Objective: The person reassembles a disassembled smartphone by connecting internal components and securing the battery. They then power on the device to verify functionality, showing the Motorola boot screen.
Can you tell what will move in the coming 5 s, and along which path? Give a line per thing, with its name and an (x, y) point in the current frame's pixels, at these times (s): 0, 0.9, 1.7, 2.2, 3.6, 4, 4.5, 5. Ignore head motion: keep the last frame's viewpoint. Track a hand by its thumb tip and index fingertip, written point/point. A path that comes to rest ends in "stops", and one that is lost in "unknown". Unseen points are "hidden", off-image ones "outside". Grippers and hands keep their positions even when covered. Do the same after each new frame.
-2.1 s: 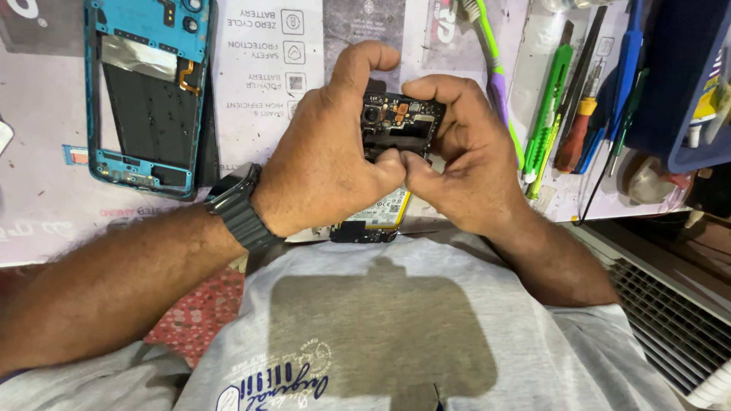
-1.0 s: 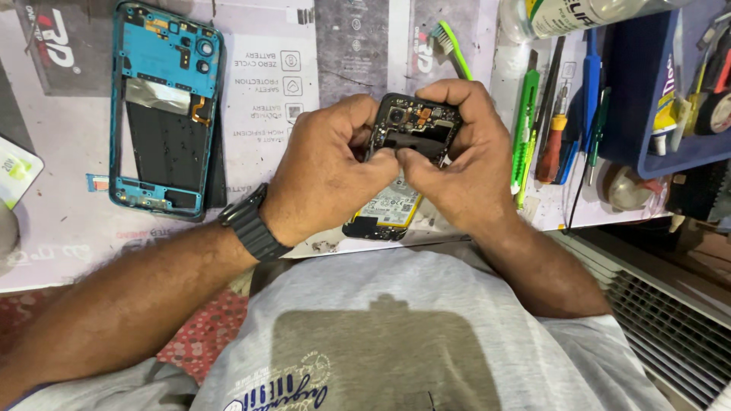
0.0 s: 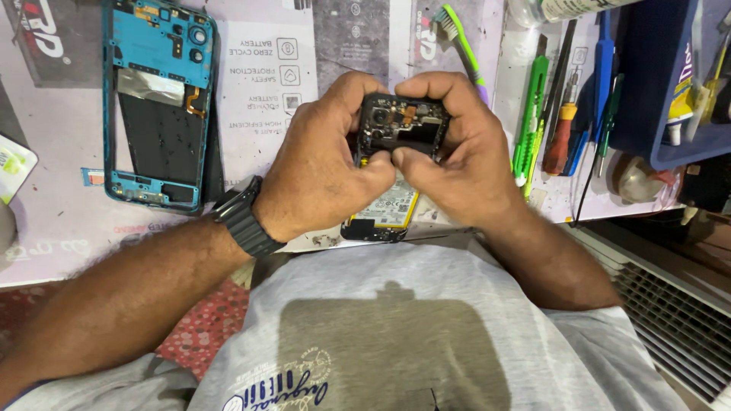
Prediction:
opened black smartphone with yellow-edged battery: (392, 168) (386, 167) (395, 173) (387, 166) (371, 157) stops
left hand: (385, 153)/(382, 107) (376, 149)/(380, 98) (386, 159)/(391, 98) (383, 151)/(379, 86) (383, 133)/(365, 65) (383, 137)/(364, 62) (386, 141)/(360, 59) (391, 144)/(367, 55)
right hand: (402, 158)/(408, 90) (403, 157)/(414, 93) (405, 161)/(411, 96) (410, 166)/(422, 85) stops

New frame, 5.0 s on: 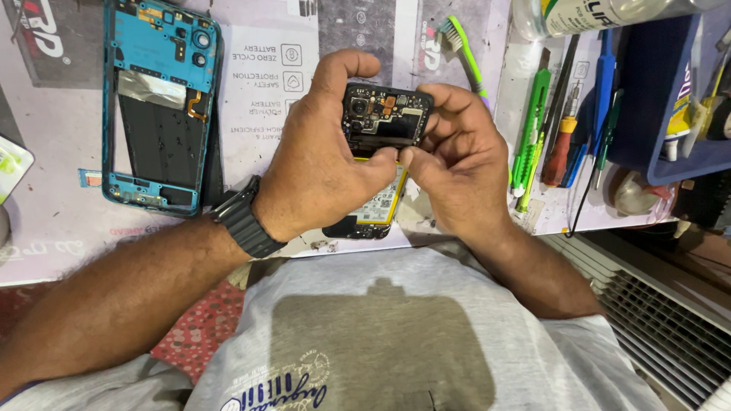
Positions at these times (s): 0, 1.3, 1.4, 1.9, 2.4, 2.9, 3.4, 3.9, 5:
right hand: (404, 152)/(422, 91) (408, 154)/(424, 98) (408, 155)/(423, 99) (410, 157)/(419, 101) (407, 168)/(418, 103) (406, 161)/(421, 111) (413, 169)/(425, 105) (406, 169)/(420, 116) (407, 159)/(414, 113)

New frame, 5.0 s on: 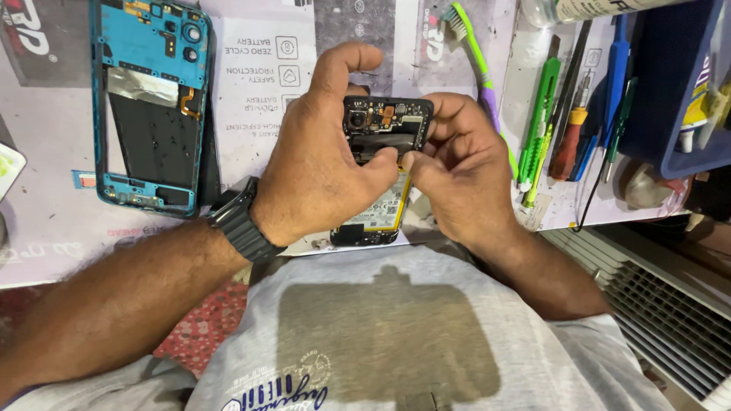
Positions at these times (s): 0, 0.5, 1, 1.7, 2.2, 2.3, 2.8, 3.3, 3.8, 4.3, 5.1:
left hand: (391, 150)/(372, 50) (392, 135)/(357, 32) (377, 151)/(353, 50) (376, 151)/(352, 47) (380, 149)/(357, 43) (382, 148)/(359, 37) (385, 149)/(353, 35) (396, 151)/(369, 41) (395, 147)/(360, 30) (399, 150)/(357, 22) (393, 146)/(371, 66)
right hand: (407, 156)/(414, 109) (403, 142)/(406, 93) (407, 153)/(413, 100) (407, 153)/(410, 101) (405, 155)/(408, 104) (405, 156)/(409, 104) (409, 163)/(411, 105) (410, 157)/(413, 114) (410, 167)/(403, 107) (410, 156)/(407, 99) (408, 153)/(402, 117)

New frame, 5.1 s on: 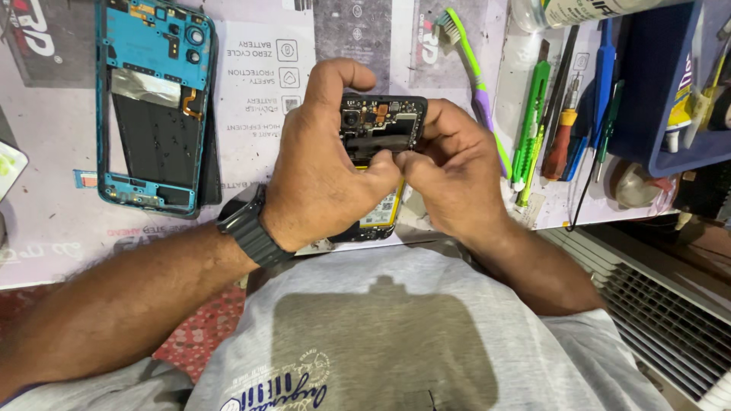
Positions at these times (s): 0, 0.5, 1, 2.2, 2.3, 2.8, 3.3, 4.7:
opened black smartphone with yellow-edged battery: (372, 169) (374, 166) (373, 162) (364, 157) (364, 155) (376, 156) stops
left hand: (387, 151)/(364, 74) (388, 147)/(358, 62) (389, 142)/(357, 56) (382, 139)/(345, 45) (380, 137)/(342, 41) (388, 138)/(353, 45) (393, 141)/(355, 46) (386, 138)/(373, 85)
right hand: (402, 158)/(396, 123) (401, 150)/(393, 118) (400, 146)/(392, 115) (401, 146)/(388, 102) (402, 147)/(391, 98) (409, 153)/(405, 108) (410, 150)/(409, 128) (400, 141)/(401, 114)

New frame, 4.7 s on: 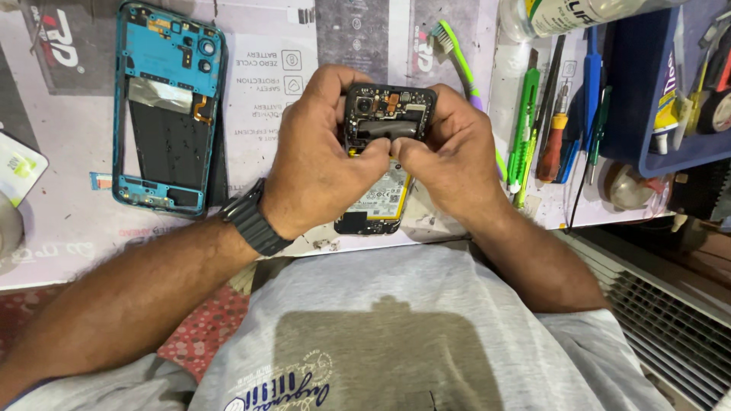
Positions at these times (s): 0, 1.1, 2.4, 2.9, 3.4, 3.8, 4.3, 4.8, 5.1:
opened black smartphone with yellow-edged battery: (379, 161) (388, 158) (390, 157) (393, 161) (406, 123) (394, 97) (395, 87) (388, 81) (399, 79)
left hand: (384, 141)/(371, 91) (375, 146)/(372, 106) (381, 142)/(369, 69) (375, 145)/(370, 70) (391, 138)/(386, 95) (379, 122)/(365, 80) (386, 114)/(366, 75) (384, 110)/(362, 64) (390, 117)/(374, 72)
right hand: (398, 145)/(398, 119) (400, 142)/(407, 112) (393, 138)/(410, 103) (401, 147)/(410, 107) (421, 139)/(419, 125) (426, 161)/(410, 129) (414, 158)/(407, 126) (431, 164)/(419, 116) (421, 163)/(420, 123)

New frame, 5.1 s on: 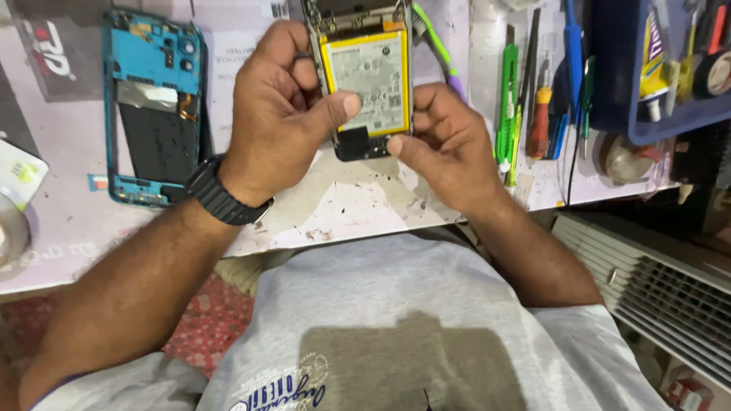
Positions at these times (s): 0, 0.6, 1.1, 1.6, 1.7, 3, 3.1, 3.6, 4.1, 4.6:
opened black smartphone with yellow-edged battery: (364, 66) (372, 97) (374, 110) (382, 116) (382, 116) (383, 105) (382, 106) (393, 118) (387, 114) (380, 100)
left hand: (358, 101)/(339, 61) (353, 134)/(373, 51) (369, 136)/(366, 58) (390, 156)/(380, 63) (390, 157)/(378, 61) (406, 163)/(371, 60) (408, 163)/(372, 61) (395, 168)/(385, 74) (402, 167)/(380, 72) (409, 163)/(366, 57)
right hand: (396, 146)/(392, 109) (418, 128)/(384, 109) (391, 131)/(392, 115) (408, 118)/(403, 113) (408, 118)/(404, 114) (414, 115)/(413, 119) stops

